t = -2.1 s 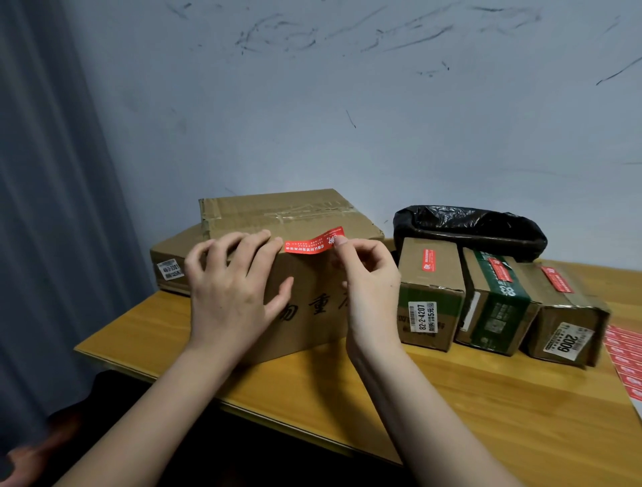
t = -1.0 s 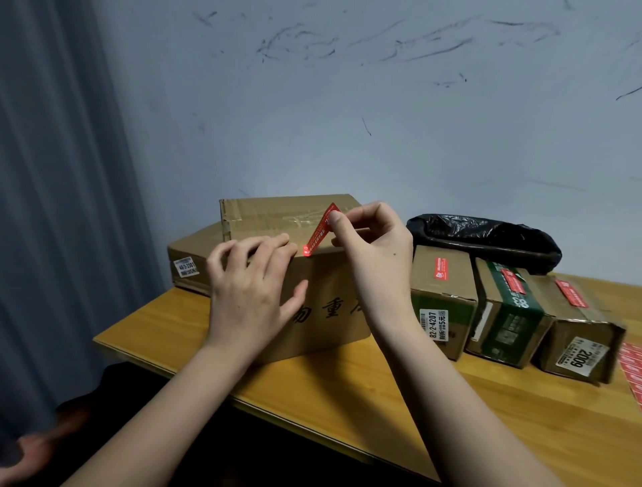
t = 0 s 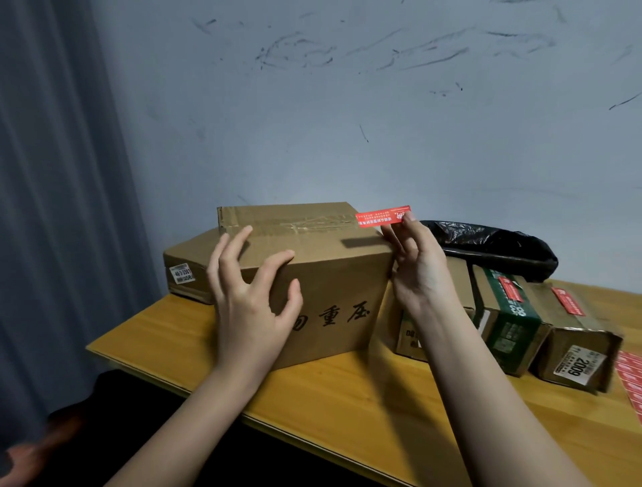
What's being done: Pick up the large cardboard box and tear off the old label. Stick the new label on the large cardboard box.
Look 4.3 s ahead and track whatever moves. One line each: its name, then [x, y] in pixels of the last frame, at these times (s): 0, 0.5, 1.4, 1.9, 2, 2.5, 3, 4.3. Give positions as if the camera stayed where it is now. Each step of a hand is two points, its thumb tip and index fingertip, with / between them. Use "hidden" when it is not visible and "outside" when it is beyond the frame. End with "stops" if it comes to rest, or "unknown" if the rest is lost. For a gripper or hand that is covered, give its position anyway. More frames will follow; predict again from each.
large cardboard box: [306, 282] [310, 304] [324, 312] stops
flat red label sticker: [383, 216] [400, 233] [418, 239] [398, 215] [377, 216] [352, 207] [339, 181] [348, 163]
left hand: [293, 277]/[289, 253] [283, 288]/[280, 265] [289, 288]/[296, 263] [355, 218]/[350, 209] [367, 194]/[367, 185] [358, 181]/[352, 177] [333, 162]/[323, 170] [301, 156]/[303, 170]
right hand: [400, 214]/[397, 216] [421, 231]/[421, 232] [446, 230]/[440, 232] [421, 197]/[432, 199] [388, 201]/[407, 194] [354, 194]/[364, 166] [365, 163]/[359, 159] [378, 167]/[377, 172]

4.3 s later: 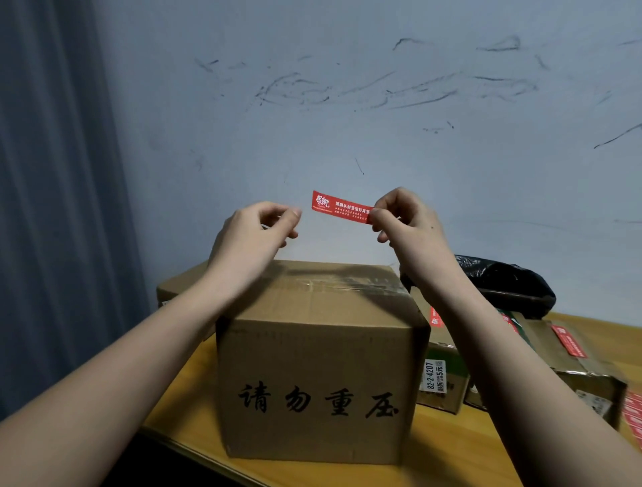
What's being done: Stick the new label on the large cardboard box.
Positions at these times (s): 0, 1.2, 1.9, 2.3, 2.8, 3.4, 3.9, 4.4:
flat red label sticker: [344, 208] [322, 277] [322, 280] stops
left hand: [298, 201]/[299, 212] [301, 250]/[288, 268] [301, 255]/[288, 267] [301, 254]/[289, 267] [288, 256]/[278, 266] [315, 288]/[327, 261] [310, 295]/[310, 261] [319, 313]/[326, 268]
right hand: [373, 211]/[372, 217] [341, 265]/[350, 272] [340, 268]/[349, 272] [340, 263]/[353, 267] [354, 261]/[359, 260] [322, 300]/[316, 267] [337, 297]/[335, 267] [332, 305]/[330, 272]

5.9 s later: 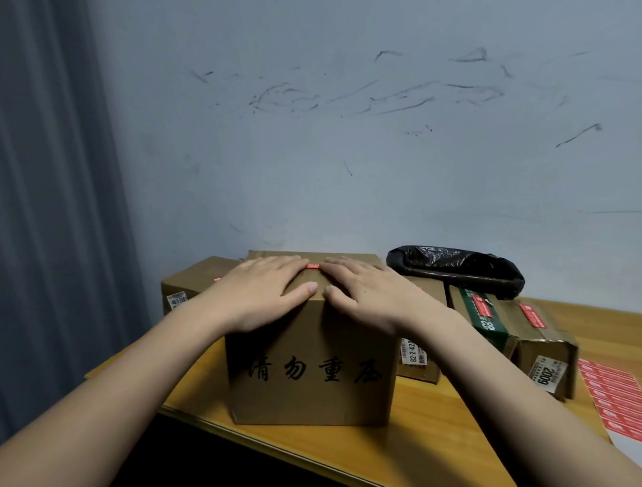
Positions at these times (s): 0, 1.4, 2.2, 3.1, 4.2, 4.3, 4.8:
large cardboard box: [312, 335] [313, 335] [296, 312] [313, 303] [309, 266] [310, 265] [306, 273]
left hand: [319, 284]/[313, 257] [261, 312]/[206, 273] [212, 307]/[213, 302] [220, 291]/[244, 283] [279, 335]/[225, 237] [273, 325]/[227, 234] [264, 318]/[236, 241]
right hand: [321, 283]/[316, 257] [366, 315]/[400, 273] [366, 304]/[377, 276] [401, 258]/[374, 261] [379, 222]/[364, 245] [377, 224]/[362, 246] [374, 223]/[359, 232]

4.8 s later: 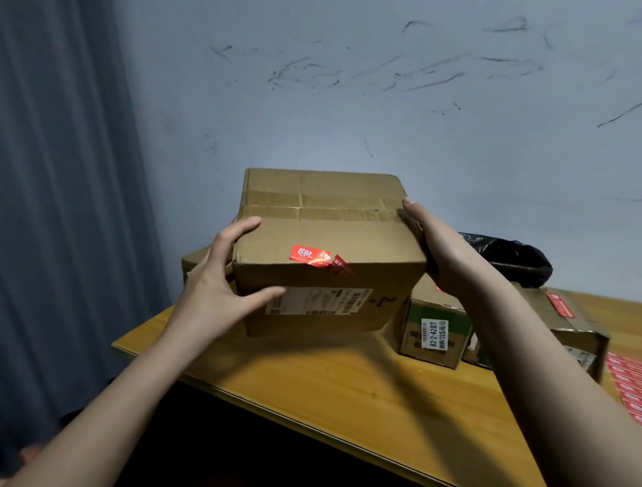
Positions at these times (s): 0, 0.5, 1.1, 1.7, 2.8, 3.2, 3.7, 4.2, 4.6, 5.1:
large cardboard box: [326, 252] [324, 264] [330, 271] [331, 273] [331, 273] [328, 275] [329, 278] [326, 279] stops
crumpled red label sticker: [320, 259] [320, 259] [327, 258] [313, 264] [315, 270] [331, 274] [340, 278] [333, 271] [330, 272] [330, 281]
left hand: [285, 293]/[259, 215] [283, 285]/[254, 217] [297, 295]/[268, 225] [297, 303]/[274, 232] [297, 305]/[274, 234] [295, 305]/[271, 236] [295, 306]/[272, 238] [294, 305]/[268, 236] stops
right hand: [399, 202]/[381, 211] [398, 203]/[398, 194] [307, 273]/[311, 246] [310, 262]/[308, 254] [312, 260]/[321, 265] [324, 251]/[334, 261] [333, 263]/[320, 241] [346, 262]/[333, 257] [323, 275]/[327, 266] [332, 276]/[330, 273]

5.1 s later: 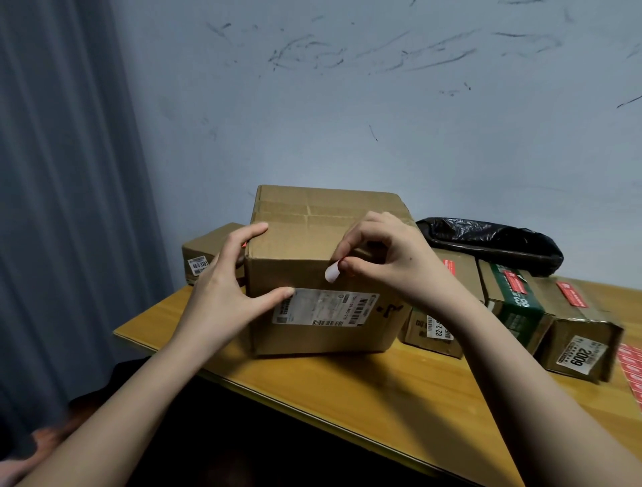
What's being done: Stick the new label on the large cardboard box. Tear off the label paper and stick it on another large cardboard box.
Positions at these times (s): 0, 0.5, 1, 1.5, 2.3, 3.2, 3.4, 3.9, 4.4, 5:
large cardboard box: [328, 271] [330, 273] [324, 282] [325, 292] [321, 290] [272, 261] stops
crumpled red label sticker: [336, 269] [338, 272] [353, 241] [374, 228] [375, 230] [380, 228] [402, 224] [493, 194] [538, 193] [532, 213]
left hand: [295, 294]/[267, 221] [294, 291]/[267, 220] [286, 287]/[260, 221] [281, 288]/[262, 226] [279, 283]/[259, 223] [370, 222]/[362, 199] [398, 218]/[393, 199] [492, 194]/[482, 175] [540, 194]/[522, 175] [533, 209]/[523, 188]
right hand: [337, 264]/[335, 261] [339, 259]/[334, 262] [354, 240]/[357, 235] [372, 221]/[373, 217] [376, 219]/[374, 219] [379, 223]/[380, 214] [400, 221]/[403, 208] [507, 194]/[501, 184] [562, 186]/[580, 165] [544, 204]/[525, 203]

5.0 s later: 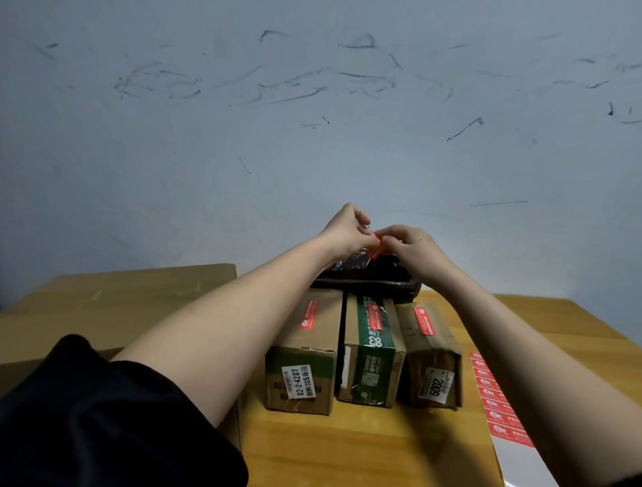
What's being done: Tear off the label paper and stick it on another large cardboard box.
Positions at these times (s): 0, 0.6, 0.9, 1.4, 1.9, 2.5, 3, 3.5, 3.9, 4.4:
crumpled red label sticker: [376, 246] [366, 250] [369, 255] [371, 257] [375, 257] [366, 245] [368, 244] [369, 254] [365, 256] [366, 262]
left hand: [376, 242]/[365, 223] [362, 241]/[362, 229] [358, 242]/[367, 238] [354, 238]/[365, 226] [371, 247]/[372, 228] [365, 240]/[361, 220] [357, 241]/[357, 230] [366, 247]/[369, 241] [353, 249]/[357, 247] [359, 260]/[361, 254]
right hand: [384, 237]/[370, 236] [370, 243]/[366, 244] [378, 245]/[372, 247] [379, 238]/[370, 228] [375, 237]/[370, 237] [365, 238]/[366, 242] [373, 241]/[369, 241] [373, 254]/[366, 258] [372, 250]/[365, 260] [368, 264]/[368, 262]

